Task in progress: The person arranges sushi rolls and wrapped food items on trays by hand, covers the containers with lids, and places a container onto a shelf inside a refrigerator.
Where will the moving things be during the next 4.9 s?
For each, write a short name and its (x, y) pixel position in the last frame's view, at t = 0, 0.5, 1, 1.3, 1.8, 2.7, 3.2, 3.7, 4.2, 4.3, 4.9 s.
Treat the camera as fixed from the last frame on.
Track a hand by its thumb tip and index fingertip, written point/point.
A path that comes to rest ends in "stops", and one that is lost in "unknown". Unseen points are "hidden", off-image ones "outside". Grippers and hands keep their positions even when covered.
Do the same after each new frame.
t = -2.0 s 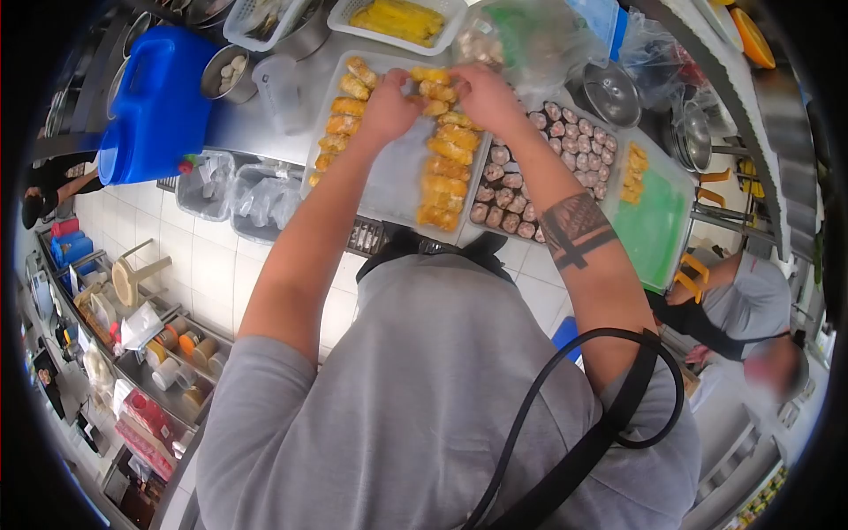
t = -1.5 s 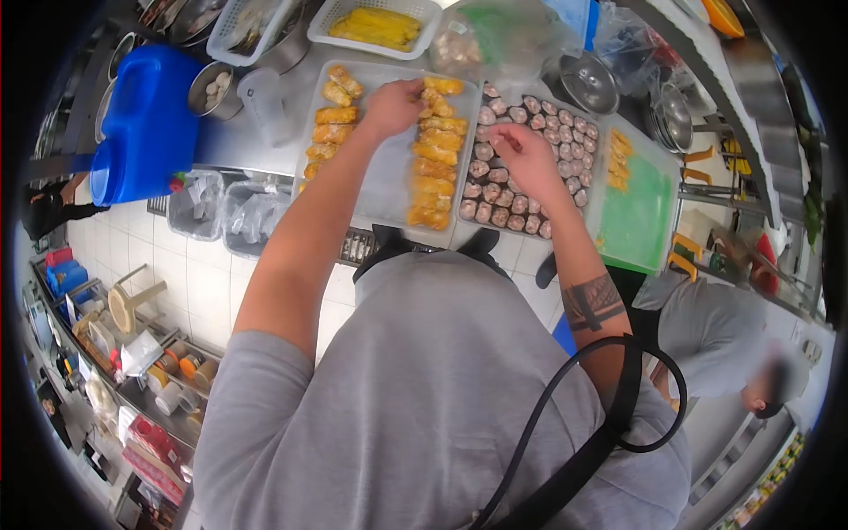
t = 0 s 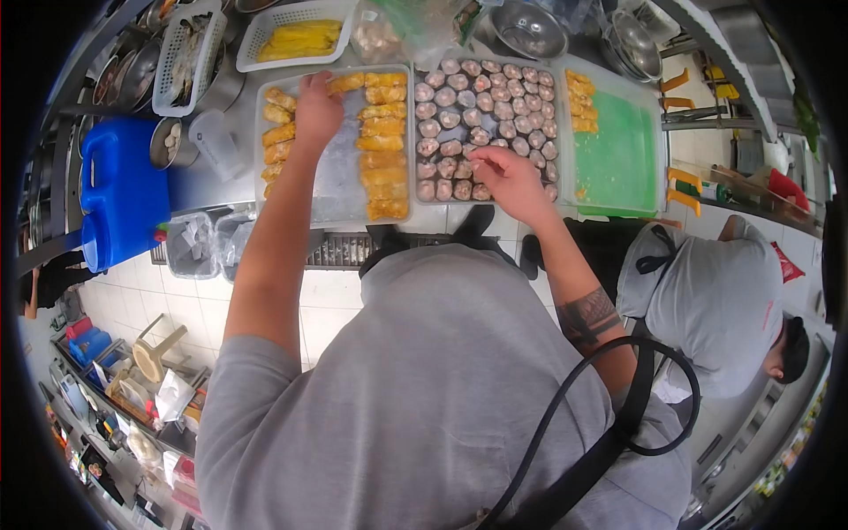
bunch of yellow wrapped rolls: (583, 114) (583, 114) (579, 112) (577, 115) (473, 109) (345, 112) (338, 112) stops
small bunch of yellow wrapped rolls: (579, 83) (579, 83) (579, 83) (579, 83) (579, 83) (578, 84) (577, 89) (331, 163) (342, 149) (343, 152) (336, 152)
left hand: (340, 94)/(334, 74) (331, 94)/(319, 78) (342, 121)/(326, 105) (340, 125)/(327, 110) (331, 142)/(316, 119) (356, 134)/(319, 92) (331, 153)/(298, 121) (305, 182)/(286, 143) (338, 174)/(316, 142) (342, 171)/(322, 136) (489, 236)/(493, 223)
right hand: (475, 166)/(471, 156) (588, 128)/(588, 106) (577, 133)/(587, 96) (571, 136)/(582, 103) (466, 133)/(474, 91) (580, 102)/(590, 83) (570, 97)/(581, 76) (343, 172)/(319, 132) (441, 151)/(447, 122) (515, 149)/(530, 129) (622, 199)/(629, 191)

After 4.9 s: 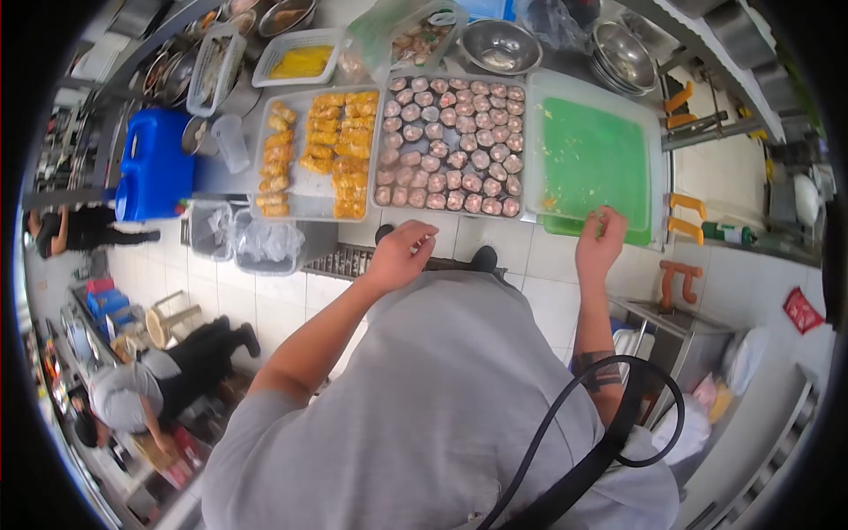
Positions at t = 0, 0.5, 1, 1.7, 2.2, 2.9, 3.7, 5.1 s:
blue plastic lid: (486, 8) (486, 8) (486, 8) (486, 8) hidden hidden (298, 128) (310, 154)
clear lid with label: hidden hidden hidden hidden hidden hidden (327, 103) (454, 165)
left hand: (428, 240)/(434, 227) (303, 238)/(301, 231) (332, 254)/(340, 247) (302, 177)/(316, 183) outside/(368, 0) (348, 1)/(352, 5) (226, 159)/(239, 161) (246, 189)/(256, 192)
right hand: (595, 217)/(604, 208) (469, 208)/(466, 200) (546, 211)/(536, 219) (517, 140)/(514, 145) (489, 8)/(491, 5) (487, 7)/(488, 3) (416, 121)/(412, 125) (486, 256)/(480, 243)

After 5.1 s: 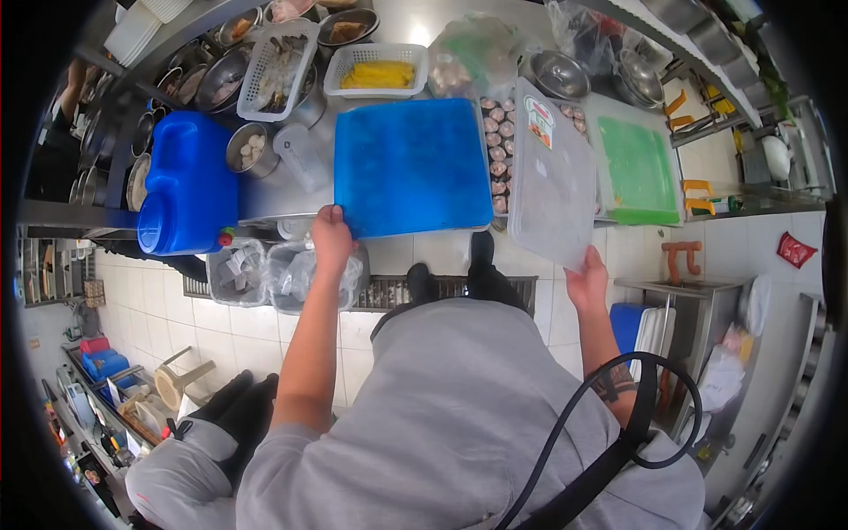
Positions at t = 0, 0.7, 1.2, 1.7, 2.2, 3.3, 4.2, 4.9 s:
clear lid with label: (551, 175) (545, 183) (565, 176) (541, 157) (559, 148) (562, 146) (573, 144) (556, 147)
left hand: (337, 206)/(345, 210) (347, 203)/(348, 208) (344, 209)/(339, 211) (497, 190)/(496, 161) (510, 183)/(501, 155) (513, 212)/(515, 167) (510, 209)/(508, 200) (512, 209)/(506, 200)
right hand: (591, 247)/(581, 238) (583, 250)/(574, 242) (630, 225)/(624, 226) (603, 186)/(598, 199) (605, 185)/(607, 197) (606, 207)/(605, 213) (621, 197)/(613, 207) (605, 204)/(607, 222)

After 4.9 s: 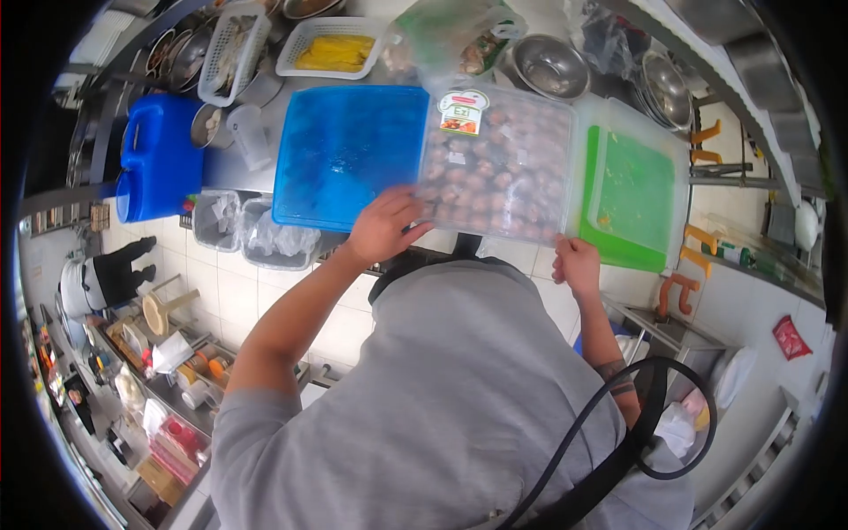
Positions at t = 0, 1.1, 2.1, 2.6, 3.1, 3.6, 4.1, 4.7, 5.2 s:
blue plastic lid: (350, 156) (335, 171) (500, 159) (501, 160) (467, 188) (467, 252) (543, 407) (522, 494) (482, 527)
clear lid with label: (496, 162) (463, 175) hidden hidden hidden hidden hidden hidden hidden
clear container of yellow rolls: (350, 159) (342, 172) (497, 162) (497, 162) (462, 189) (460, 244) (540, 396) (522, 486) (481, 520)
left hand: (426, 224)/(420, 214) (265, 215)/(284, 210) (426, 201)/(419, 196) (431, 158)/(422, 171) (393, 201)/(405, 214) (374, 273)/(391, 237) (565, 406)/(566, 386) (556, 495)/(550, 487) outside/(500, 528)
right hand: (560, 235)/(559, 256) (383, 235)/(378, 236) (560, 226)/(560, 241) (568, 190)/(572, 205) (539, 229)/(523, 241) (511, 333)/(509, 303) (524, 458)/(530, 439) (495, 518)/(496, 504) outside/(457, 522)

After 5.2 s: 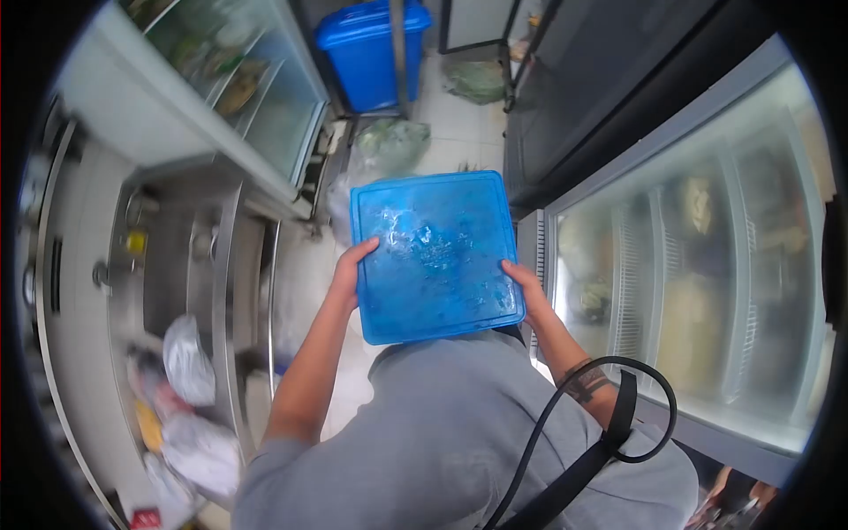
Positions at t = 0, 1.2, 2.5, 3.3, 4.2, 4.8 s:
blue plastic lid: (435, 256) outside outside outside outside outside
clear container of yellow rolls: (435, 258) outside outside outside outside outside
left hand: (374, 239)/(387, 242) outside outside outside outside outside
right hand: (504, 262)/(489, 263) (524, 7)/(519, 15) outside outside outside outside

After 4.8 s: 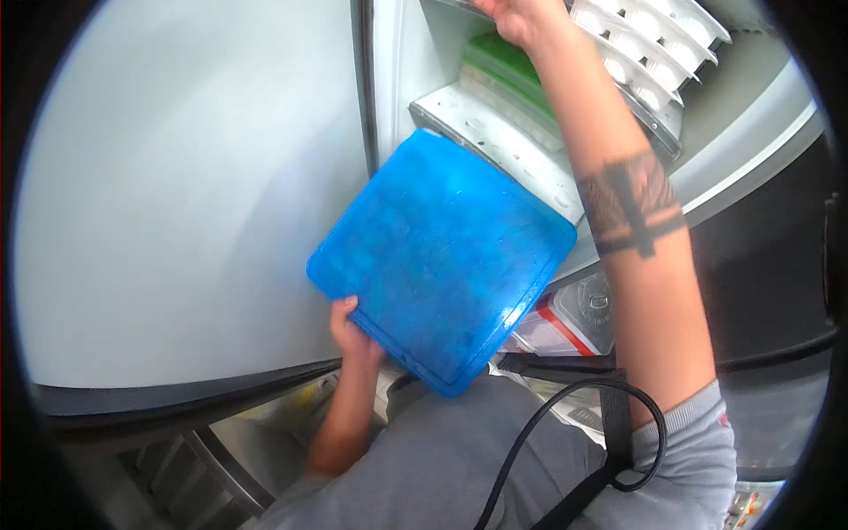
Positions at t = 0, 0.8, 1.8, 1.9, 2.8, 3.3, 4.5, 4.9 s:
blue plastic lid: (441, 261) (439, 233) (473, 124) (475, 122) (468, 128) (469, 136) stops
clear container of yellow rolls: (441, 264) (440, 235) (471, 138) (473, 136) (467, 141) (467, 149) stops
clear container of sushi rolls: hidden hidden (488, 207) (491, 207) (487, 217) (469, 231) (471, 231) (473, 225)
container with green lid: (507, 79) (528, 82) (522, 60) (524, 61) (526, 72) (536, 80) stops
left hand: (351, 299)/(364, 268) (359, 260)/(371, 234) (407, 112)/(378, 122) (417, 114)/(383, 116) (444, 136)/(381, 133) (444, 146)/(380, 120) (408, 134)/(377, 128) (406, 133)/(381, 126)
right hand: outside (526, 93)/(518, 91) (573, 77)/(587, 70) (580, 73)/(599, 67) (578, 96)/(597, 97) (558, 136)/(574, 136) (541, 155)/(558, 158) (545, 168)/(537, 176)

